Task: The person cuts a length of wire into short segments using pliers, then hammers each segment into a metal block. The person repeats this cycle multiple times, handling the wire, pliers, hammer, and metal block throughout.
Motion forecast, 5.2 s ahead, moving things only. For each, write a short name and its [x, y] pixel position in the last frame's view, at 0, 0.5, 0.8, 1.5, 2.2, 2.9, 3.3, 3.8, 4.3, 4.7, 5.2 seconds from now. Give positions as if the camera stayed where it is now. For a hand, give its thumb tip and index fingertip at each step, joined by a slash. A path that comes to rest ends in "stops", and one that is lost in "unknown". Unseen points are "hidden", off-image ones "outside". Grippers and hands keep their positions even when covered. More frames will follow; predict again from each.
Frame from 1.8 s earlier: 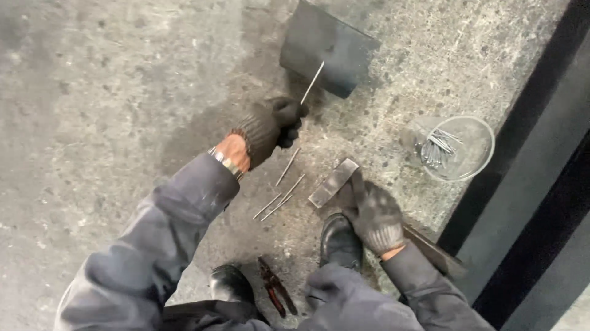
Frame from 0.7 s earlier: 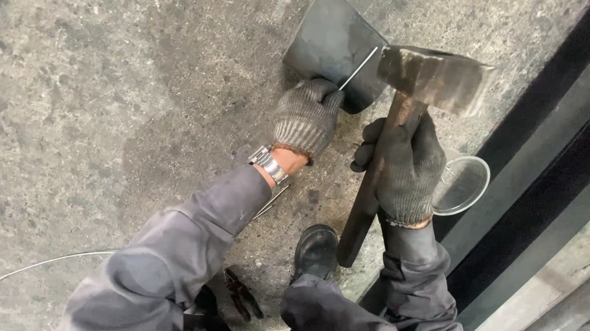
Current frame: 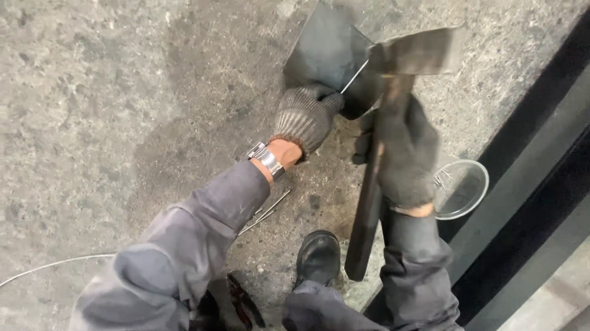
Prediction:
hammer: [389, 120] [408, 117] [383, 115] [340, 208] [338, 200] stops
short wire segment: [355, 76] [351, 75] [347, 68] [335, 149] hidden hidden hidden hidden hidden hidden hidden
short wire segment: [244, 211] [244, 211] [244, 211] [244, 211] [244, 211] [244, 211] [237, 202] [262, 180] [269, 183] [273, 191] [288, 200]
left hand: [341, 100]/[340, 103] [330, 105]/[335, 113] [321, 87]/[331, 91] [297, 166]/[297, 165] [265, 167]/[261, 155] [206, 187]/[207, 179] [203, 166]/[199, 160] [232, 199]/[235, 193] [265, 214]/[264, 206] [260, 221]/[253, 209] [257, 206]/[263, 207]
right hand: [390, 94]/[380, 105] [423, 94]/[406, 106] [385, 92]/[379, 96] [337, 207]/[355, 190] [412, 243]/[412, 246] [256, 206]/[245, 196] [254, 195]/[241, 187] [264, 205]/[262, 178] [268, 205]/[267, 177] [278, 202]/[277, 177] [303, 191]/[294, 181]

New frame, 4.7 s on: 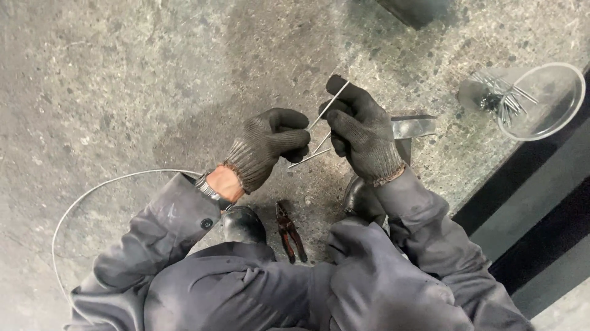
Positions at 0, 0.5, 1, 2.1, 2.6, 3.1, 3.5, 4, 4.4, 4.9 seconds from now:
hammer: [406, 138] [406, 138] [406, 138] [406, 138] [406, 138] [406, 138] [406, 138] [406, 138] [403, 124] [415, 143]
short wire segment: [329, 104] [353, 115] [434, 100] hidden hidden hidden hidden hidden hidden hidden
short wire segment: [310, 158] [310, 158] [310, 158] [310, 158] [310, 158] [290, 139] [300, 141] [386, 22] outside outside
left hand: [310, 135]/[304, 124] [308, 116]/[316, 121] [294, 119]/[301, 120] [288, 154]/[285, 143] [285, 151]/[282, 137] [287, 150]/[284, 135] [291, 140]/[287, 139] [342, 62]/[341, 60] outside outside
right hand: [333, 115]/[335, 87] [366, 103]/[356, 92] [446, 100]/[438, 90] [332, 112]/[325, 101] [331, 117]/[324, 110] [317, 136]/[312, 131] [331, 145]/[313, 106] [428, 104]/[441, 90] [384, 135]/[417, 109] [396, 133]/[436, 95]

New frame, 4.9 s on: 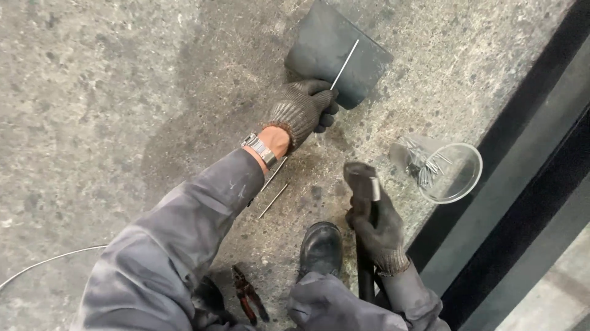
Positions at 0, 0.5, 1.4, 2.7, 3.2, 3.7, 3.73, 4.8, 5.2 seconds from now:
hammer: [364, 216] [383, 113] [364, 105] [379, 151] [357, 107] [391, 100] [391, 100] [325, 203] [344, 218]
short wire segment: [345, 64] [346, 67] [336, 75] [341, 63] [336, 78] [348, 61] [347, 62] [337, 95] [376, 141]
left hand: [335, 94]/[335, 87] [332, 96]/[336, 89] [328, 94]/[329, 95] [330, 96]/[331, 92] [334, 92]/[331, 89] [334, 93]/[331, 90] [334, 93]/[331, 91] [317, 129]/[318, 115] [340, 171]/[340, 158]
right hand: [348, 209]/[371, 178] [387, 97]/[380, 96] [363, 83]/[386, 59] [375, 136]/[380, 129] [357, 85]/[378, 58] [389, 82]/[417, 53] [388, 83]/[417, 54] [315, 210]/[335, 184] [372, 153]/[368, 130]

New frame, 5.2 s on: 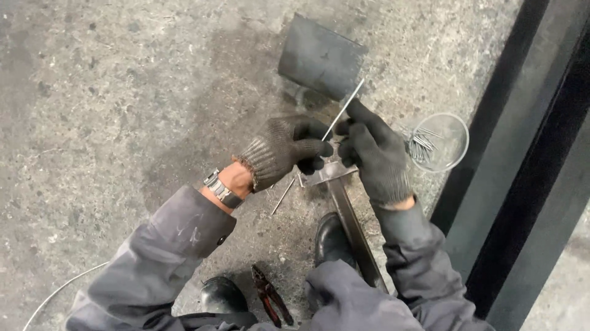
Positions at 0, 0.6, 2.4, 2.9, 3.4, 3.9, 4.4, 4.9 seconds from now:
clear plastic cup of wire pieces: [433, 143] [433, 143] [433, 143] [433, 143] [433, 143] [433, 143] [433, 142] [326, 145]
short wire segment: [343, 109] [368, 125] hidden hidden hidden hidden hidden hidden
short wire segment: [283, 196] [283, 196] [275, 202] [344, 163] [474, 149] hidden hidden hidden
left hand: [325, 148]/[326, 137] [337, 161]/[333, 155] [266, 132]/[259, 125] [270, 124]/[264, 120] [282, 134]/[275, 129] [282, 137]/[274, 130] [290, 131]/[280, 130] [236, 79]/[290, 82]
right hand: [354, 127]/[351, 108] [372, 123]/[366, 124] [293, 187]/[287, 185] [349, 174]/[348, 167] [465, 143]/[467, 134] [488, 151]/[489, 135] [451, 144]/[452, 132] [375, 151]/[375, 119]

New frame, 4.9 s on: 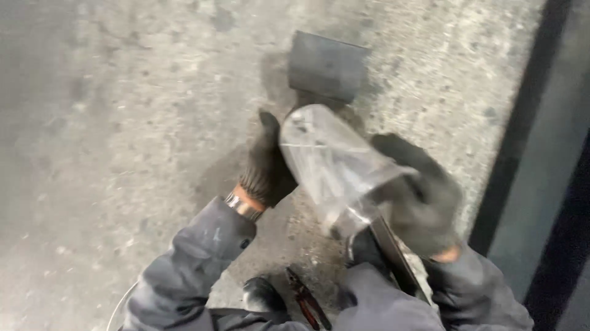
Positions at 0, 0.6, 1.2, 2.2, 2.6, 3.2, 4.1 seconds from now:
clear plastic cup of wire pieces: [336, 165] [270, 143] [279, 137] [476, 117] [516, 113] stops
coil of wire: [129, 296] [129, 296] [129, 296] [129, 296] [129, 296] outside outside
left hand: [258, 109]/[312, 104] [198, 95]/[243, 87] [200, 101]/[231, 97] [242, 122]/[257, 105] [160, 204]/[158, 197] [214, 269]/[205, 262] outside
right hand: [391, 169]/[388, 137] [295, 168]/[312, 142] [274, 127]/[257, 114] unknown

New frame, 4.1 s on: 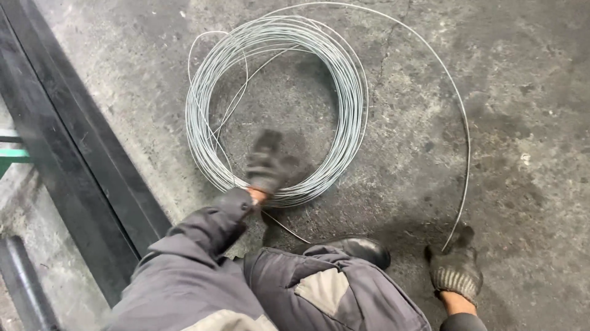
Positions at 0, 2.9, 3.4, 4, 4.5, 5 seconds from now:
coil of wire: [277, 110] [274, 65] [314, 44] outside outside outside
left hand: [279, 146]/[272, 133] [239, 114]/[230, 117] [344, 82]/[334, 54] outside outside/[588, 190] [581, 180]/[562, 191]

